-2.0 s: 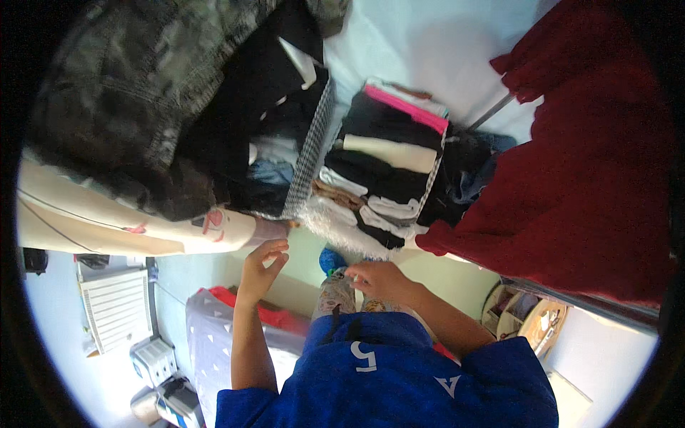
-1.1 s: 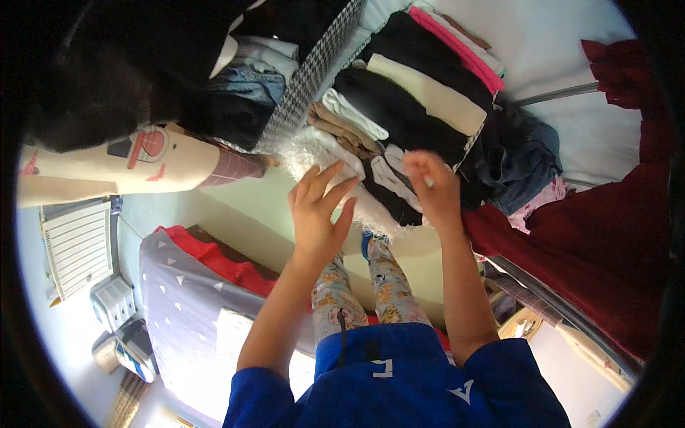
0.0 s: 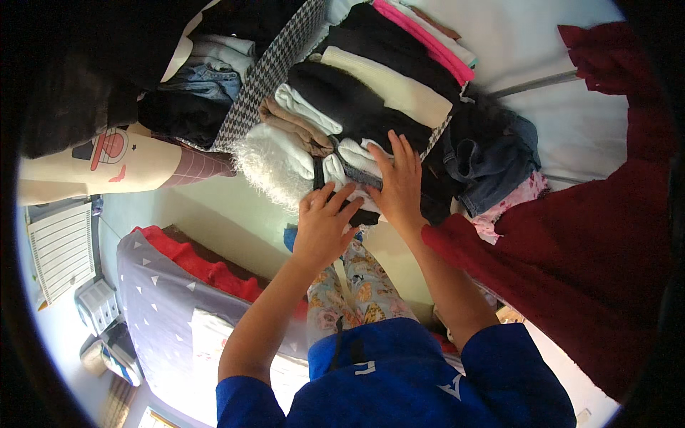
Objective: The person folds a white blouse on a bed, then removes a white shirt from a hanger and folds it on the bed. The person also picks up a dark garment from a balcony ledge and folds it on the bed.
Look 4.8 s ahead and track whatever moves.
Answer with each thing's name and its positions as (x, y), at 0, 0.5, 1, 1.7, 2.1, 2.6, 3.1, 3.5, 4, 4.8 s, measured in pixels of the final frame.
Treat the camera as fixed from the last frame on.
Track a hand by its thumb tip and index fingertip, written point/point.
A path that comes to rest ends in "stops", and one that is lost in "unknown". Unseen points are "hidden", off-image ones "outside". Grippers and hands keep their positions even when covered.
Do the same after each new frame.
left hand: (354, 229)/(360, 202) (351, 231)/(360, 203) (343, 233)/(352, 210) (345, 232)/(351, 209) (344, 231)/(350, 209) (347, 229)/(352, 210) (349, 228)/(352, 208) (349, 226)/(353, 208) (352, 225)/(355, 208) (283, 176)/(273, 167)
right hand: (374, 180)/(374, 148) (382, 154)/(392, 126) (381, 157)/(391, 128) (362, 199)/(362, 178) (375, 165)/(375, 155) (372, 168)/(375, 158) (371, 170)/(374, 161) (372, 170)/(375, 161) (372, 169)/(375, 161) (314, 163)/(305, 142)

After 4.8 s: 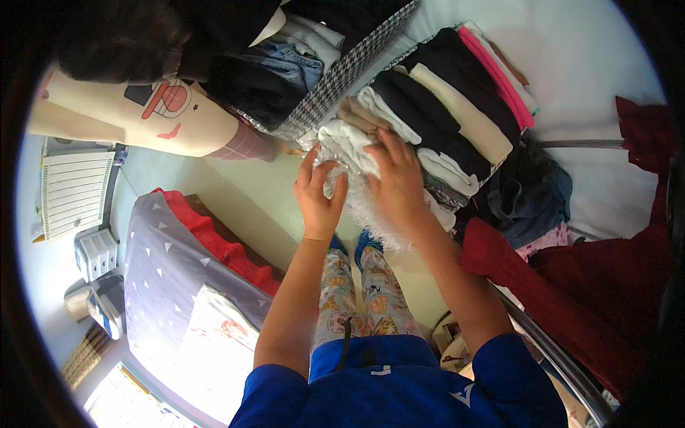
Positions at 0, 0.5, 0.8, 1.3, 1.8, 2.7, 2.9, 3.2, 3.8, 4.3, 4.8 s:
left hand: (343, 178)/(335, 166) (334, 173)/(330, 166) (373, 148)/(376, 130) (369, 151)/(371, 140) (366, 151)/(367, 140) (391, 134)/(390, 119) (386, 135)/(386, 120) (385, 132)/(387, 118) (384, 131)/(389, 116) (378, 235)/(394, 223) (376, 238)/(391, 222)
right hand: (377, 171)/(375, 149) (378, 173)/(384, 150) (363, 201)/(369, 171) (438, 179)/(448, 160) (419, 202)/(429, 180) (450, 134)/(456, 119) (495, 127)/(498, 119) (431, 185)/(442, 169) (465, 200)/(464, 194) (433, 192)/(435, 180) (410, 216)/(416, 201)

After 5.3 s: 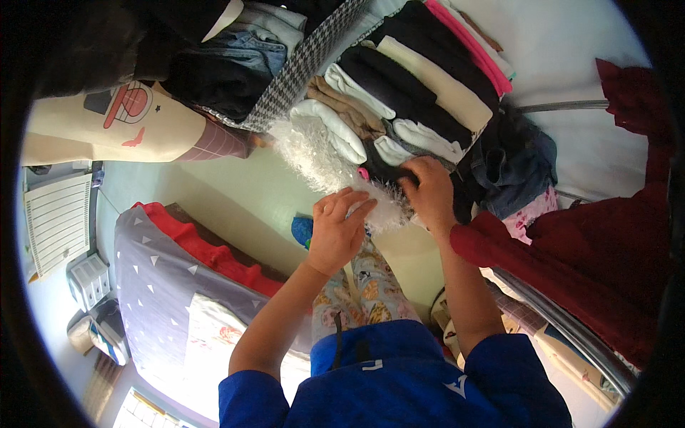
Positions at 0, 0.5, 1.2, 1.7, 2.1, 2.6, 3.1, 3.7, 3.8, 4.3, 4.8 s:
right hand: (404, 180)/(405, 165) (386, 200)/(389, 169) (387, 182)/(399, 176) (400, 173)/(410, 178) (381, 186)/(395, 177) stops

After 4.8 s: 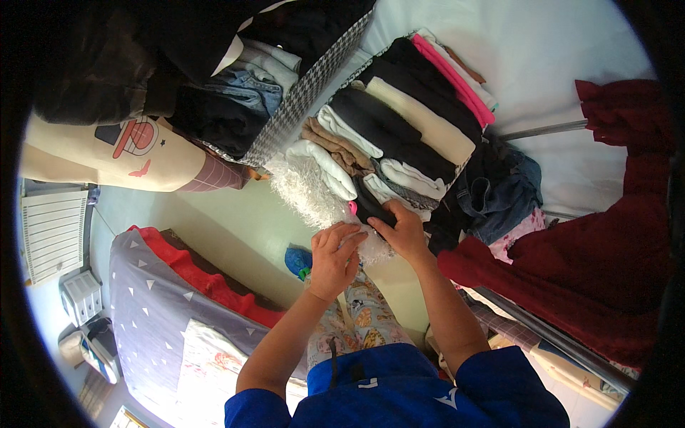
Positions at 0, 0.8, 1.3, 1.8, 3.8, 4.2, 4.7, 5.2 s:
left hand: (353, 250)/(364, 236) (352, 251)/(365, 235) (320, 221)/(330, 208) (304, 186)/(289, 163) (382, 231)/(384, 217) stops
right hand: (370, 220)/(382, 212) (390, 209)/(393, 211) (364, 236)/(361, 214) (366, 233)/(366, 215) (390, 208)/(399, 199) (385, 206)/(395, 193) (425, 135)/(444, 115) (408, 124)/(431, 103)

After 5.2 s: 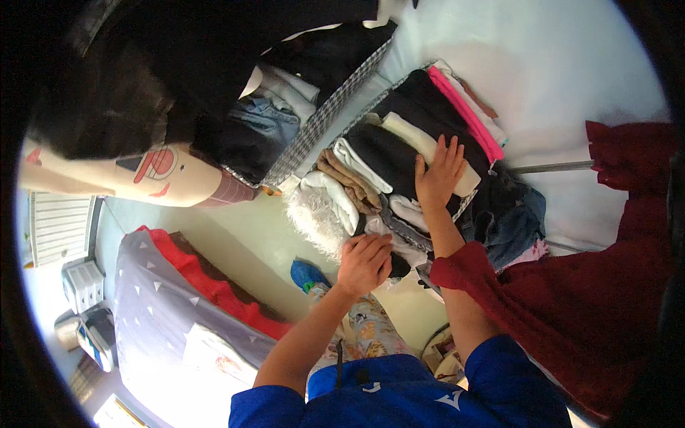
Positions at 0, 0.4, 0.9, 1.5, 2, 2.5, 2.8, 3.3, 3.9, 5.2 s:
folded white clothes: hidden outside outside outside outside outside outside outside (266, 426) (140, 321)
left hand: (388, 257)/(391, 247) (395, 247)/(394, 241) (331, 355)/(331, 351) (375, 403)/(376, 399) (354, 420)/(358, 414) outside/(333, 426) outside/(327, 427) (314, 424)/(309, 421) (278, 419)/(272, 401) (148, 319)/(129, 318)
right hand: (420, 155)/(443, 137) (432, 144)/(450, 129) (444, 191)/(453, 170) (325, 366)/(315, 357) (336, 377)/(329, 371) (292, 423)/(284, 413) outside/(296, 422) (307, 417)/(301, 410) (300, 422)/(285, 416) (208, 347)/(205, 331)

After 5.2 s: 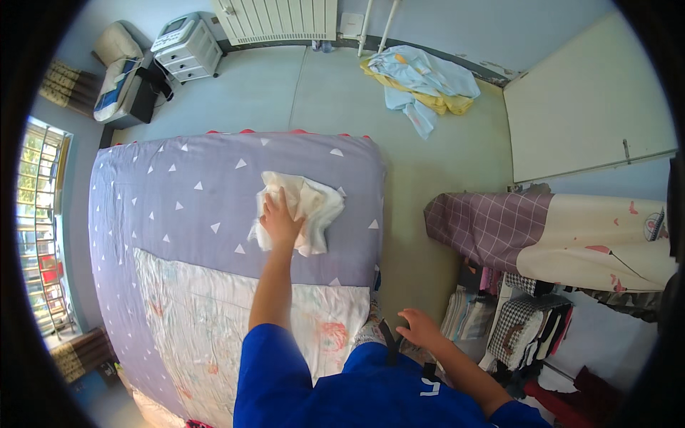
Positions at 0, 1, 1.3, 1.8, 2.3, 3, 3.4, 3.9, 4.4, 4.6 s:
left hand: (303, 218)/(280, 187) (346, 281)/(348, 278) (366, 317)/(364, 316) (404, 333)/(405, 330) (460, 320)/(459, 317) (447, 402)/(445, 397) (444, 396)/(442, 392) (416, 369)/(414, 367) (475, 359)/(474, 356) (485, 376)/(484, 373)
right hand: (396, 330)/(399, 313) (407, 344)/(412, 334) (417, 380)/(421, 372) (395, 406)/(393, 403) (392, 410)/(385, 408) outside (372, 421)/(365, 420) (395, 415)/(389, 415) (422, 391)/(421, 385) (429, 398)/(426, 395)

